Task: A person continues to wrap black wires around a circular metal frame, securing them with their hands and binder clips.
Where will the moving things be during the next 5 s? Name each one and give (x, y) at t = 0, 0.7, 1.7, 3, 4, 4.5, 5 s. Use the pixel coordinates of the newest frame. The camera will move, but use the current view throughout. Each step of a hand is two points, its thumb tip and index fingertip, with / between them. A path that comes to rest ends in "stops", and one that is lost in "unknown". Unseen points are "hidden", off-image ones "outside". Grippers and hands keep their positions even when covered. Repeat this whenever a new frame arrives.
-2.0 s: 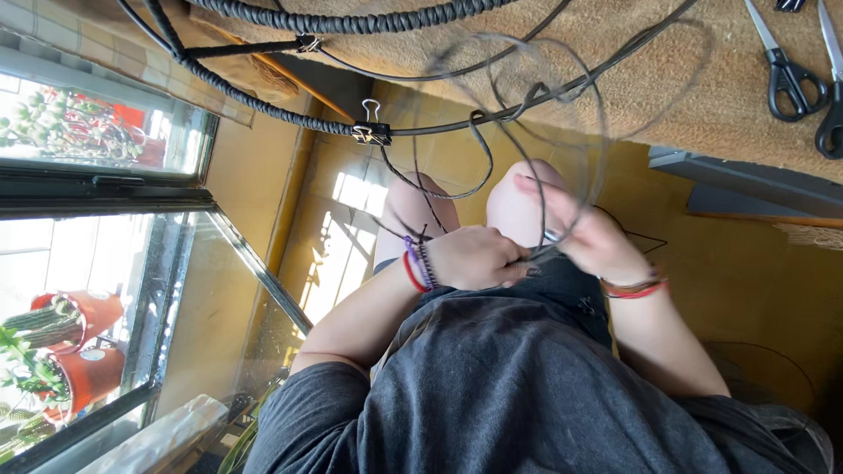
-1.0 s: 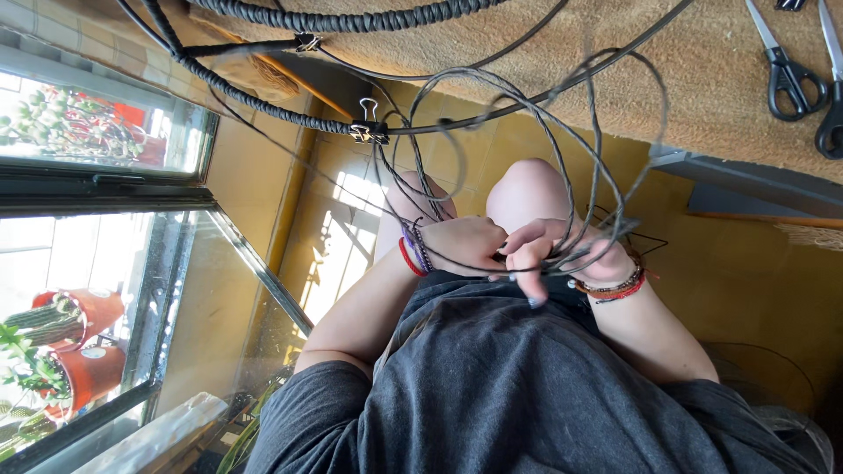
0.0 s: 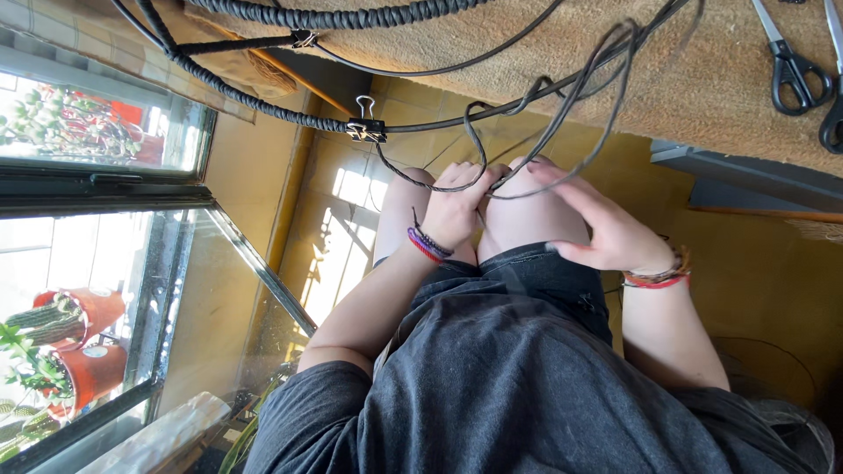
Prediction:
long black cord: (543, 142) (537, 148) (519, 134) (513, 197) (532, 194) (522, 160) (434, 149)
left hand: (490, 187)/(510, 174) (525, 194)/(540, 195) (510, 242)/(537, 185) (485, 204)/(485, 204) (503, 199)/(515, 196) (524, 200)/(531, 210) (532, 133)/(574, 88)
right hand: (552, 239)/(530, 171) (521, 246)/(508, 194) (524, 205)/(523, 206) (583, 194)/(554, 189) (591, 208)/(533, 160) (514, 206)/(507, 182) (514, 210)/(530, 223)

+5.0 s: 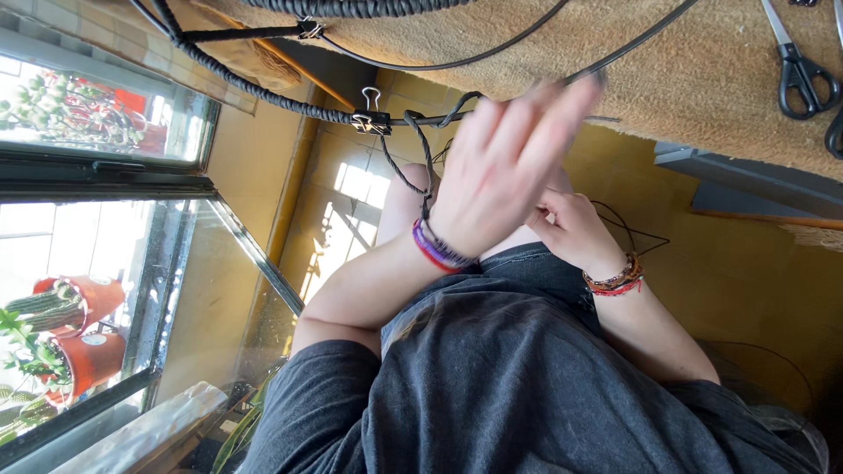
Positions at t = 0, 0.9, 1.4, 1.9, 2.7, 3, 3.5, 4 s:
long black cord: (441, 145) (599, 127) (503, 147) (544, 143) (555, 126) (541, 144) (517, 131) (489, 140)
left hand: (541, 130)/(587, 86) (465, 115)/(472, 86) (497, 195)/(495, 131) (512, 219)/(530, 191) (490, 191)/(474, 122) (547, 208)/(575, 190) (513, 182)/(533, 173) (477, 170)/(513, 168)
right hand: (519, 208)/(534, 222) (580, 237)/(539, 237) (501, 234)/(494, 238) (576, 190)/(539, 190) (594, 198)/(566, 207) (509, 227)/(515, 192) (510, 211)/(500, 194) (517, 219)/(508, 219)

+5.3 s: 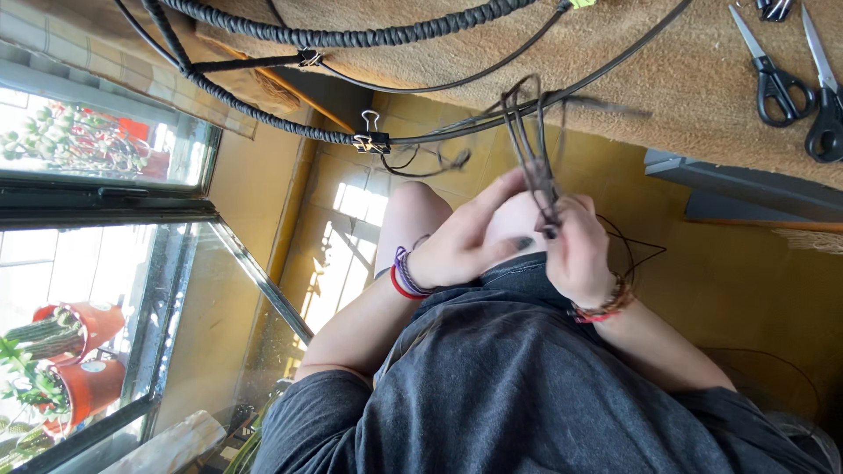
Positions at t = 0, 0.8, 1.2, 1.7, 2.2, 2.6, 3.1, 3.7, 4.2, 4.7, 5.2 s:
long black cord: (531, 158) (555, 168) (524, 157) (524, 164) (533, 155) (511, 160) (533, 156) (543, 133) (526, 154) (518, 162) (542, 140)
left hand: (524, 244)/(534, 170) (516, 279)/(532, 159) (563, 205)/(578, 184) (483, 205)/(489, 211) (509, 264)/(535, 172) (537, 210)/(540, 235) (535, 246)/(521, 223) (460, 191)/(425, 145) (452, 250)/(442, 217) (455, 246)/(455, 196) (448, 215)/(459, 190)
right hand: (550, 222)/(538, 229) (564, 245)/(541, 249) (515, 217)/(507, 206) (623, 264)/(595, 256) (551, 197)/(541, 188) (536, 247)/(527, 220) (518, 209)/(534, 219) (596, 198)/(625, 157) (554, 212)/(548, 208) (479, 250)/(463, 188) (569, 149)/(588, 144)

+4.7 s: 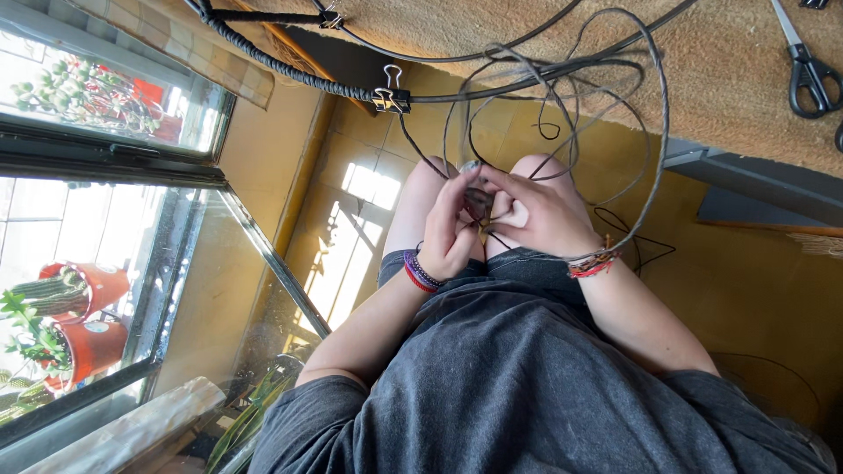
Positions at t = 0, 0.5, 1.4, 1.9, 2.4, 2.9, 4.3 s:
long black cord: (540, 132) (565, 112) (589, 89) (577, 116) (499, 158) (523, 144) (560, 135)
left hand: (468, 216)/(472, 162) (463, 186)/(476, 160) (444, 177)/(440, 172) (501, 199)/(507, 191) (466, 167)/(475, 174) (437, 132)/(420, 91) (531, 246)/(518, 243)
right hand: (491, 224)/(481, 158) (592, 124)/(612, 121) (598, 67)/(595, 42) (574, 172)/(576, 169) (528, 156)/(518, 147) (606, 127)/(559, 101) (572, 206)/(537, 199)

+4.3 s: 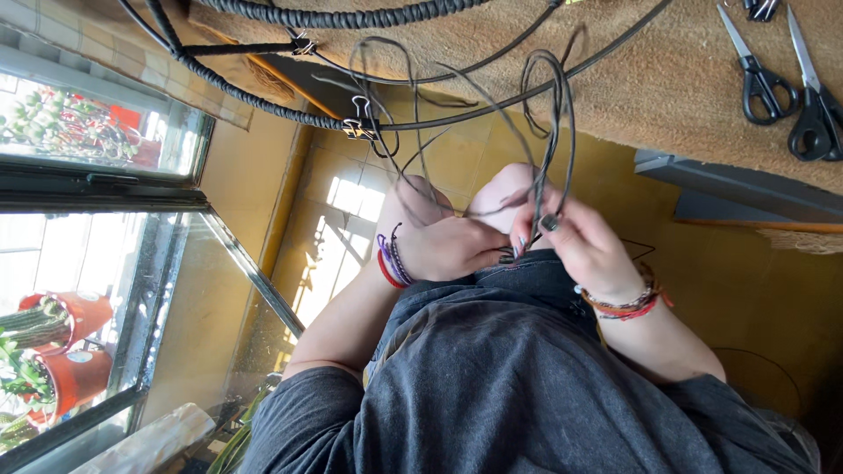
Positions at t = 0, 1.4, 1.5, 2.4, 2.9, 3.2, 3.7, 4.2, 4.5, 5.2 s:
long black cord: (527, 151) (500, 179) (491, 173) (462, 144) (500, 149) (499, 160) (482, 163) (474, 137) (452, 148) (473, 142)
left hand: (507, 258)/(495, 255) (453, 189)/(455, 188) (460, 215)/(470, 168) (508, 208)/(513, 128) (502, 219)/(504, 215) (530, 163)/(544, 102) (470, 178)/(477, 167) (498, 141)/(520, 138) (505, 261)/(523, 209) (480, 201)/(507, 149)
right hand: (540, 221)/(508, 214) (578, 163)/(640, 92) (521, 164)/(552, 102) (565, 164)/(546, 165) (545, 170)/(527, 167) (538, 175)/(533, 185) (561, 160)/(553, 137) (529, 214)/(541, 135) (551, 170)/(527, 188) (553, 177)/(556, 178)

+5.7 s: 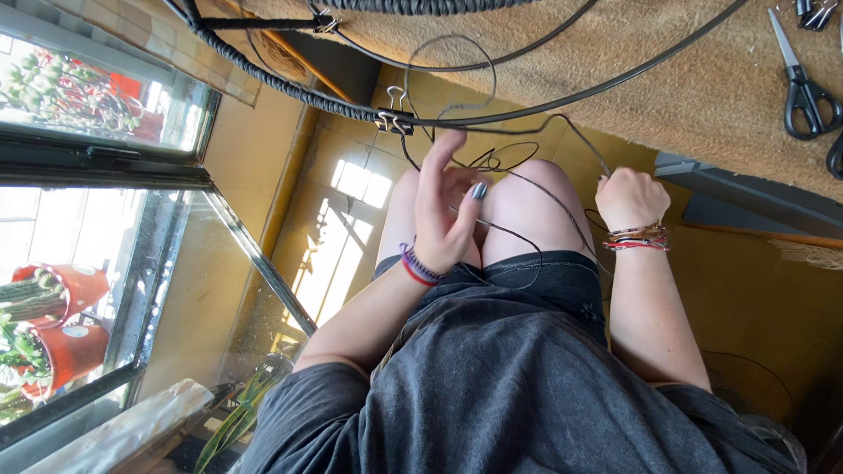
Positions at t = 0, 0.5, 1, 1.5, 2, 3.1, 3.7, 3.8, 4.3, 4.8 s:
long black cord: (494, 151) (496, 171) (434, 170) (424, 117) (470, 122) (435, 131) (463, 141) (462, 143) (460, 150) (498, 167)
large black binder clip: (395, 121) (395, 121) (395, 121) (396, 131) outside outside stops
left hand: (477, 188)/(456, 136) (497, 186)/(501, 183) (403, 157)/(428, 169) (408, 144)/(421, 166) (411, 140)/(436, 164) (351, 115)/(333, 77) (411, 145)/(399, 135) (413, 144)/(399, 140) (407, 139)/(425, 143) (411, 139)/(422, 116)
right hand: (605, 182)/(616, 189) (557, 161)/(529, 141) (468, 160)/(469, 135) (401, 148)/(409, 114) outside (403, 172)/(390, 184) (508, 205)/(499, 178) (528, 183)/(513, 150) (456, 236)/(456, 226) (478, 161)/(485, 173)

